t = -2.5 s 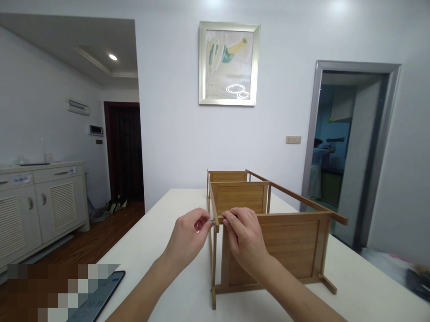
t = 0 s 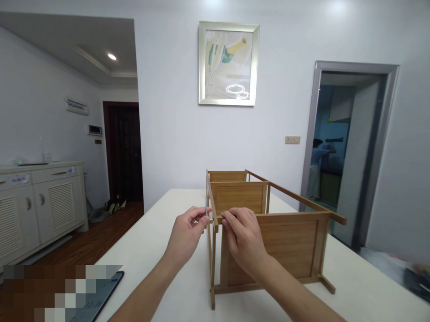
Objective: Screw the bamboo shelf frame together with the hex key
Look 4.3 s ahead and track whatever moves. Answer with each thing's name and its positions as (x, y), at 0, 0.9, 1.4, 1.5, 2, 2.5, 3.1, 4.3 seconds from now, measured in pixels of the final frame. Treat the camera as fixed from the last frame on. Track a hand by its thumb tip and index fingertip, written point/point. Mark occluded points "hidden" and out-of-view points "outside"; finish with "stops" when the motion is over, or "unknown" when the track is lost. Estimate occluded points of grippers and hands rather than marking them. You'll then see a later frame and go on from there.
small metal hex key: (206, 213) (208, 219) (210, 221) (210, 221) (212, 221) (201, 221) (191, 286) (202, 289)
left hand: (212, 214)/(213, 208) (207, 217)/(213, 220) (206, 220)/(213, 227) (205, 220)/(213, 227) (205, 225)/(217, 223) (196, 226)/(205, 220) (187, 287)/(195, 289) (194, 286)/(199, 295)
right hand: (228, 220)/(221, 217) (228, 220)/(221, 217) (228, 219)/(220, 218) (228, 219)/(220, 217) (228, 220)/(220, 217) (227, 221)/(221, 212) (230, 292)/(216, 281) (228, 296)/(216, 284)

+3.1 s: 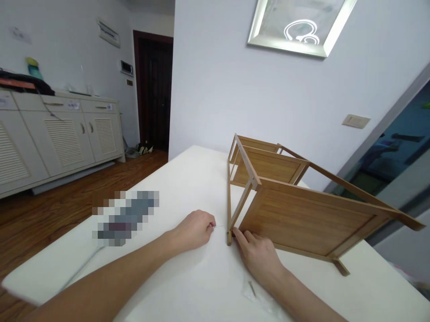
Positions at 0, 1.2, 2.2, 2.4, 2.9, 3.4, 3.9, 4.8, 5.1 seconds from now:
small metal hex key: (214, 225) (222, 230) (232, 234) (237, 236) (238, 232) (239, 231) (220, 218) (223, 228) (223, 228)
left hand: (211, 225)/(216, 228) (216, 226)/(218, 233) (231, 234)/(233, 239) (235, 233)/(237, 238) (242, 231)/(237, 234) (244, 229)/(238, 232) (220, 218)/(219, 220) (220, 227)/(216, 235) (220, 226)/(218, 232)
right hand: (246, 241)/(234, 229) (244, 243)/(233, 232) (245, 241)/(237, 241) (245, 242)/(240, 246) (244, 248)/(243, 243) (250, 258)/(238, 236) (249, 254)/(238, 236) stops

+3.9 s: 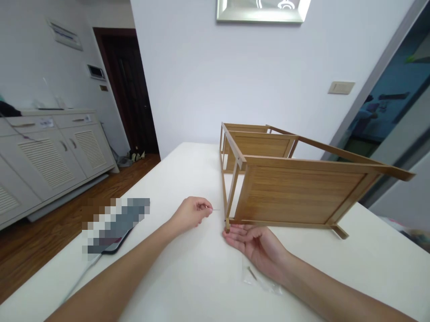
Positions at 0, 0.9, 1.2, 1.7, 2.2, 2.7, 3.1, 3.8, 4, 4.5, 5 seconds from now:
small metal hex key: (214, 210) (219, 220) (219, 220) (220, 220) (220, 220) (217, 220) (218, 219) (217, 216) stops
left hand: (214, 210)/(213, 212) (215, 220)/(213, 228) (215, 218)/(215, 224) (216, 217)/(217, 225) (217, 220)/(218, 225) (214, 222)/(211, 223) (215, 222)/(212, 224) (216, 219)/(211, 221) (216, 220)/(211, 220) (209, 218)/(211, 218) (210, 211)/(210, 216)
right hand: (245, 240)/(233, 225) (243, 239)/(232, 225) (243, 239)/(232, 225) (242, 239)/(233, 225) (235, 232)/(232, 226) (236, 234)/(233, 224) (239, 233)/(234, 225) (242, 228)/(234, 222) stops

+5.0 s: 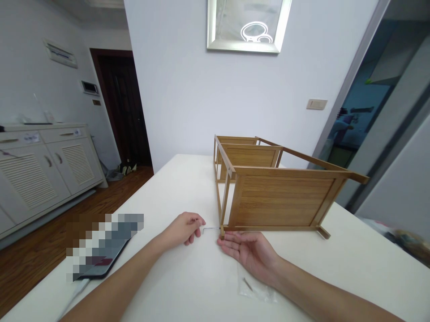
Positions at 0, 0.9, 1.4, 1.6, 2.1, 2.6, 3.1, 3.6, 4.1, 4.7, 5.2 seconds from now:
left hand: (205, 223)/(204, 229) (212, 222)/(203, 239) (214, 223)/(205, 237) (213, 224)/(205, 236) (212, 225)/(205, 229) (208, 225)/(204, 228) (203, 227)/(199, 234) (209, 219)/(205, 230) (210, 223)/(207, 234) (209, 230)/(206, 234) (203, 228)/(202, 237)
right hand: (236, 239)/(228, 233) (235, 238)/(228, 232) (235, 238)/(228, 232) (235, 238)/(228, 232) (236, 239)/(228, 232) (236, 238)/(229, 232) (235, 238)/(228, 232) (235, 238)/(228, 232) (236, 235)/(229, 232) (237, 221)/(231, 231) (237, 221)/(230, 231)

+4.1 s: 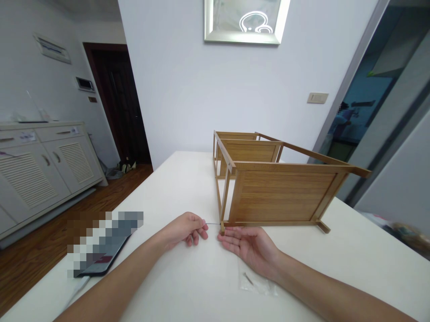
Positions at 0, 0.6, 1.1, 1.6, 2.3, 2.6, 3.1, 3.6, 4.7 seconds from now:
left hand: (210, 220)/(207, 230) (210, 226)/(206, 231) (204, 224)/(203, 233) (201, 225)/(200, 232) (209, 218)/(205, 226) (209, 217)/(204, 229) (210, 220)/(206, 229) (209, 223)/(206, 226) (204, 222)/(204, 224)
right hand: (236, 231)/(229, 228) (237, 217)/(231, 227) stops

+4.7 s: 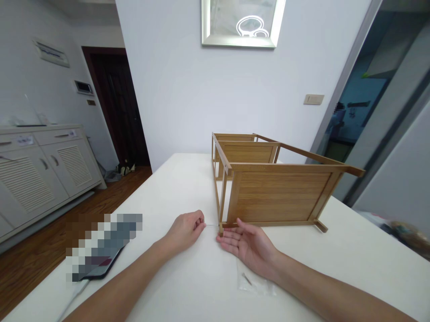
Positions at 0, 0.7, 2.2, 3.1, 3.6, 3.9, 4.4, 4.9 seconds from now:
small metal hex key: (210, 224) (211, 224) (212, 225) (209, 227) (211, 228) (211, 228) (208, 228) (194, 216)
left hand: (202, 223)/(202, 225) (203, 223)/(198, 230) (201, 224)/(200, 231) (199, 225)/(200, 229) (199, 227)/(199, 233) (199, 227)/(199, 234) (197, 226)/(198, 233) (185, 216)/(186, 220)
right hand: (235, 218)/(229, 228) (235, 218)/(228, 228) (236, 217)/(228, 228) (228, 228)/(226, 229) (220, 243)/(217, 237) (222, 244)/(222, 238) (225, 240)/(224, 234) (228, 236)/(225, 232)

